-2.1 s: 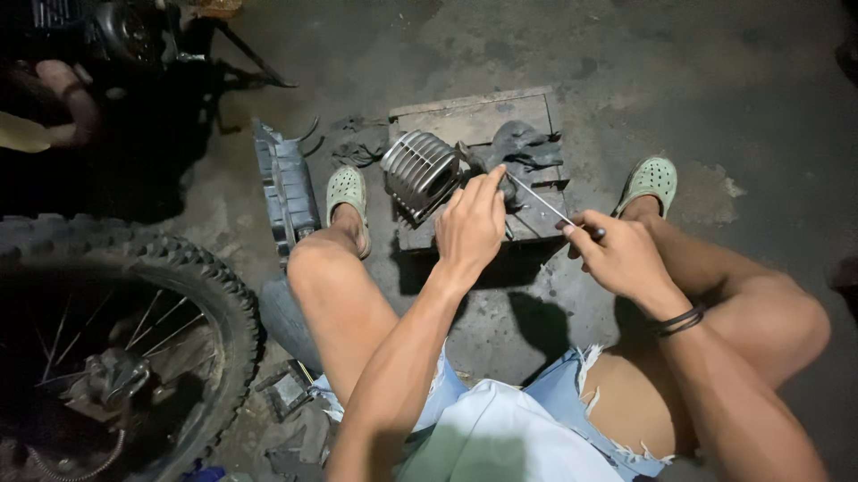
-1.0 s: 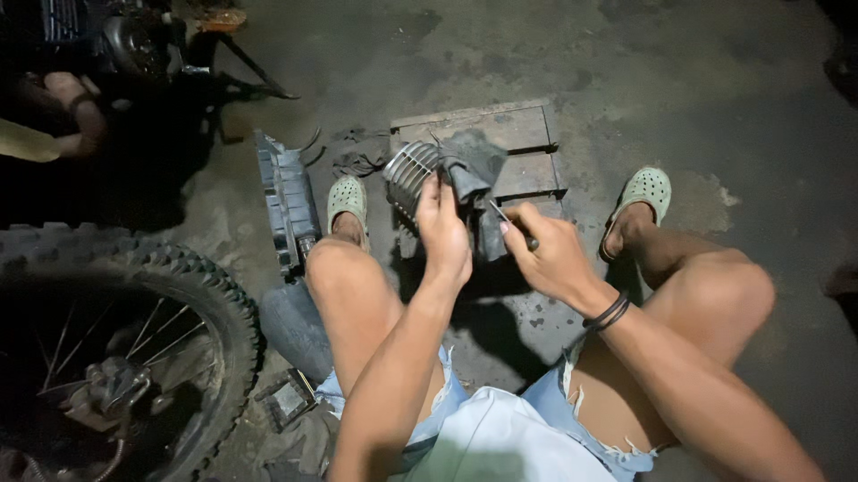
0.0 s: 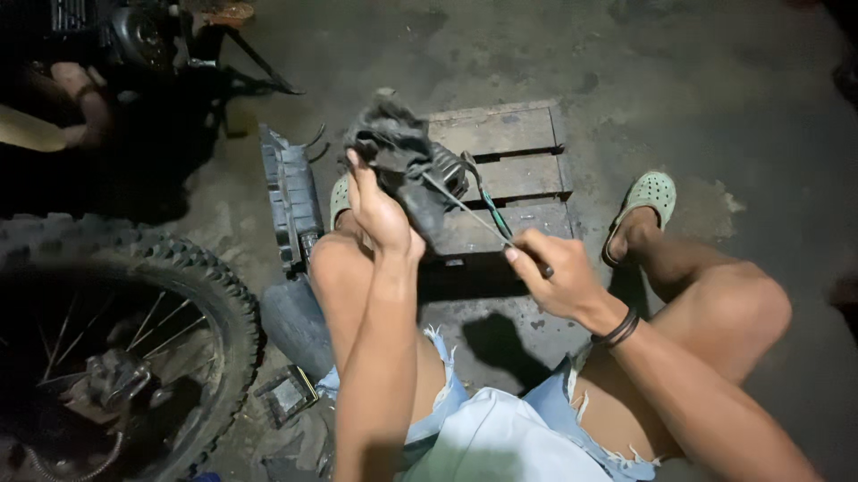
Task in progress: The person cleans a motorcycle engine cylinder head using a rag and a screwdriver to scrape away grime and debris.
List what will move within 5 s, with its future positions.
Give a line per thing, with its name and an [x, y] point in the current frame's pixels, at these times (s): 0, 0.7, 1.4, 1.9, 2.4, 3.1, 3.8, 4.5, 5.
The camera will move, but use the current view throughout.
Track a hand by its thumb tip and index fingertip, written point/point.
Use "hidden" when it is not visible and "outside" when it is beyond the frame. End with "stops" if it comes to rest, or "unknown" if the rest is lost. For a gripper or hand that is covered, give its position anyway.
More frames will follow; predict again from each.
dark gray rag: [395, 150] [371, 155] [445, 150] [371, 148] [429, 170] [464, 160] [526, 202] [519, 195] [533, 182]
black-handled screwdriver: [488, 226] [493, 228] [518, 232] [487, 231] [523, 211] [515, 233] [527, 183] [502, 209] [522, 150]
left hand: [358, 158]/[357, 139] [353, 175]/[362, 161] [433, 171]/[422, 155] [346, 148]/[355, 148] [385, 165]/[405, 148] [456, 171]/[452, 163] [538, 219]/[509, 223] [518, 246]/[510, 211] [524, 248]/[522, 204]
right hand: [512, 249]/[510, 255] [525, 251]/[516, 263] [529, 244]/[515, 255] [524, 253]/[511, 265] [551, 236]/[534, 245] [515, 233]/[512, 260] [549, 205]/[538, 211] [515, 226]/[522, 222] [528, 194]/[545, 189]

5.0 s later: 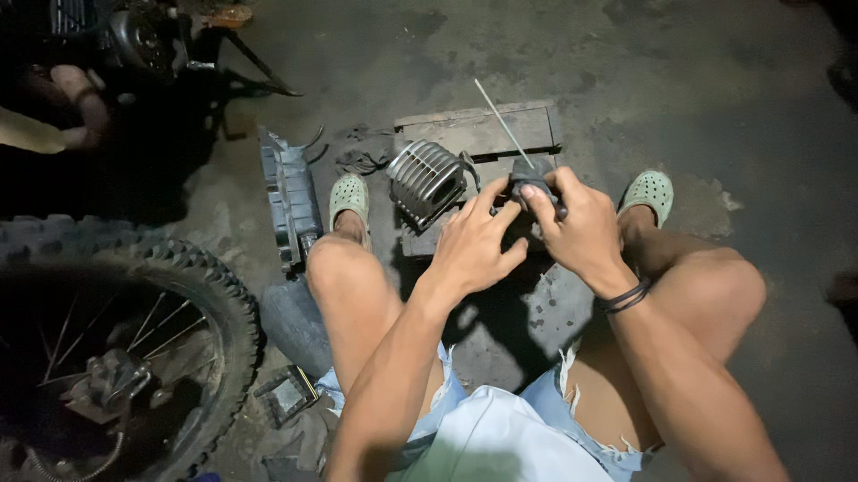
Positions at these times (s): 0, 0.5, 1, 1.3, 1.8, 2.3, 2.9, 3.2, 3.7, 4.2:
dark gray rag: [531, 182] [536, 182] [513, 205] [525, 175] [527, 188] [553, 156] [515, 185] [526, 165] [519, 173] [535, 129]
black-handled screwdriver: [520, 150] [531, 145] [480, 197] [516, 141] [492, 181] [544, 120] [495, 168] [513, 142] [511, 155] [521, 89]
left hand: [522, 247]/[520, 203] [529, 251]/[525, 225] [525, 278]/[528, 237] [543, 278]/[542, 241] [515, 267]/[508, 247] [519, 258]/[533, 224] [537, 263]/[537, 247] [550, 266]/[552, 249] [568, 297]/[559, 211] [520, 251]/[503, 197]
right hand: [527, 194]/[543, 188] [536, 188]/[551, 189] [504, 222]/[520, 222] [525, 185]/[539, 181] [511, 217]/[529, 204] [546, 166]/[565, 164] [516, 197]/[532, 183] [531, 179]/[545, 169] [516, 192]/[527, 187] [522, 131]/[545, 127]

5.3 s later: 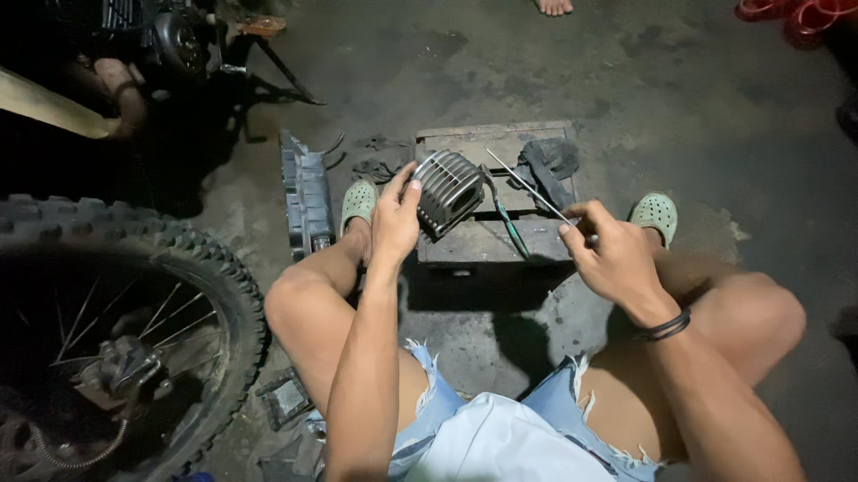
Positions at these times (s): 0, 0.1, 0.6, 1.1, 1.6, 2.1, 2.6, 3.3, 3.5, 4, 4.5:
black-handled screwdriver: [544, 201] [550, 201] [569, 200] [577, 203] [584, 209] [538, 284] [534, 292] [523, 279] [518, 272] [517, 272] [512, 267]
finned metal engine cylinder: [446, 190] [446, 190] [446, 206] [449, 209] [449, 207] [448, 210] [458, 200] stops
left hand: [417, 186]/[415, 165] [416, 189]/[417, 166] [418, 199]/[410, 183] [423, 227]/[416, 201] [439, 240]/[417, 191] [462, 243]/[453, 171] [477, 231]/[449, 170] [476, 232]/[449, 171] [477, 231]/[448, 170] [478, 231]/[448, 171] [484, 233]/[451, 168]
right hand: [568, 229]/[567, 215] [575, 227]/[574, 213] [592, 229]/[591, 214] [599, 231]/[599, 218] [599, 248]/[600, 231] [552, 313]/[539, 295] [549, 322]/[536, 301] [536, 303]/[526, 276] [530, 296]/[521, 269] [531, 297]/[521, 272] [529, 289]/[516, 268]

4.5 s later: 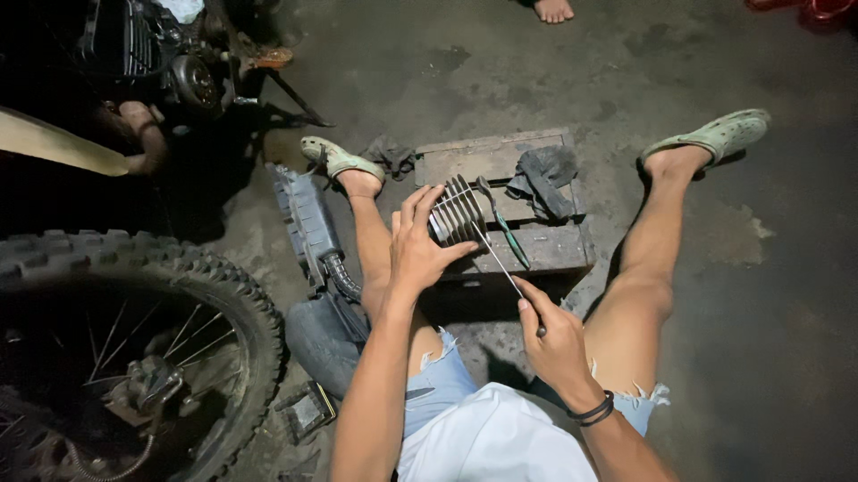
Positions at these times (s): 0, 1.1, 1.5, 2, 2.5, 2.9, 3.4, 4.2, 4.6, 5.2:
black-handled screwdriver: [509, 278] [510, 279] [506, 273] [495, 263] [495, 260] [494, 259] [498, 256] [488, 282] [480, 278] [484, 272]
right hand: [528, 301]/[514, 279] [524, 307]/[516, 277] [512, 311]/[513, 272] [499, 305]/[501, 265] [504, 299]/[500, 265] [500, 299]/[499, 263] [504, 289]/[503, 257] [493, 321]/[494, 281] [482, 320]/[487, 278] [488, 310]/[491, 273]

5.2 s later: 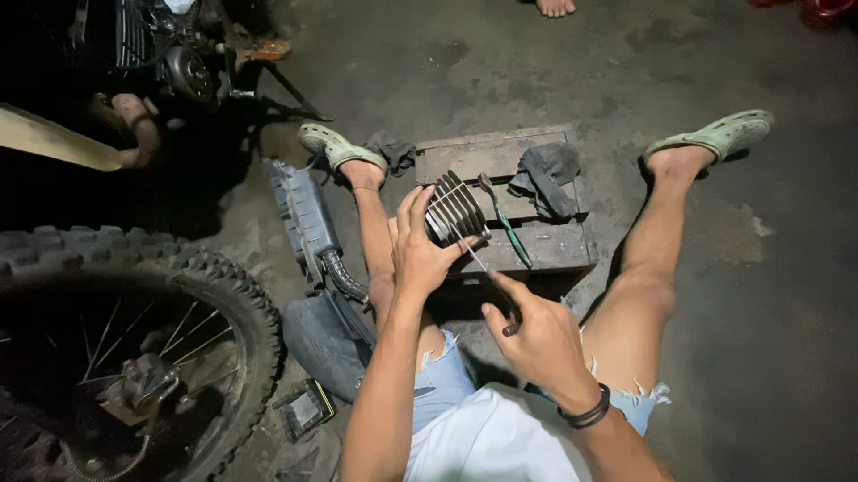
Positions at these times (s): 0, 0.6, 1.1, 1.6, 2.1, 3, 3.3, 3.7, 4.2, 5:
black-handled screwdriver: [487, 270] [479, 266] [476, 264] [491, 280] [487, 283] [487, 268] [486, 266] [486, 261] [475, 257] [494, 273]
right hand: [491, 309]/[494, 272] [478, 303]/[481, 272] [479, 291]/[480, 267] [495, 316]/[495, 280] [491, 321]/[492, 283] [489, 295]/[490, 268] [488, 296]/[491, 271] [490, 285]/[493, 264] [475, 290]/[483, 265] [493, 305]/[493, 273]

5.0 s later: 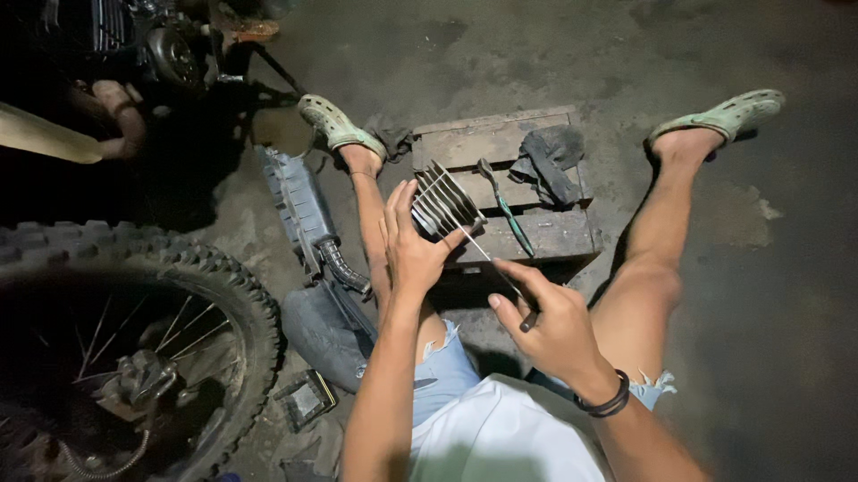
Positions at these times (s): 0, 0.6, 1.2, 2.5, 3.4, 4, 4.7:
black-handled screwdriver: [495, 265] [483, 266] [515, 279] [541, 268] [539, 259] [559, 256] [537, 267]
finned metal engine cylinder: [445, 204] [435, 212] [428, 214] [424, 215] [462, 210] [471, 206] [462, 212]
left hand: [468, 230]/[413, 183] [456, 235]/[397, 195] [450, 240]/[386, 201] [434, 255]/[382, 184] [455, 253]/[462, 172] [504, 221]/[445, 172] [458, 188]/[455, 168]
right hand: [494, 298]/[494, 266] [491, 299]/[489, 271] [503, 295]/[511, 260] [547, 302]/[548, 272] [544, 275]/[547, 262] [562, 279]/[562, 256] [554, 290]/[541, 269]

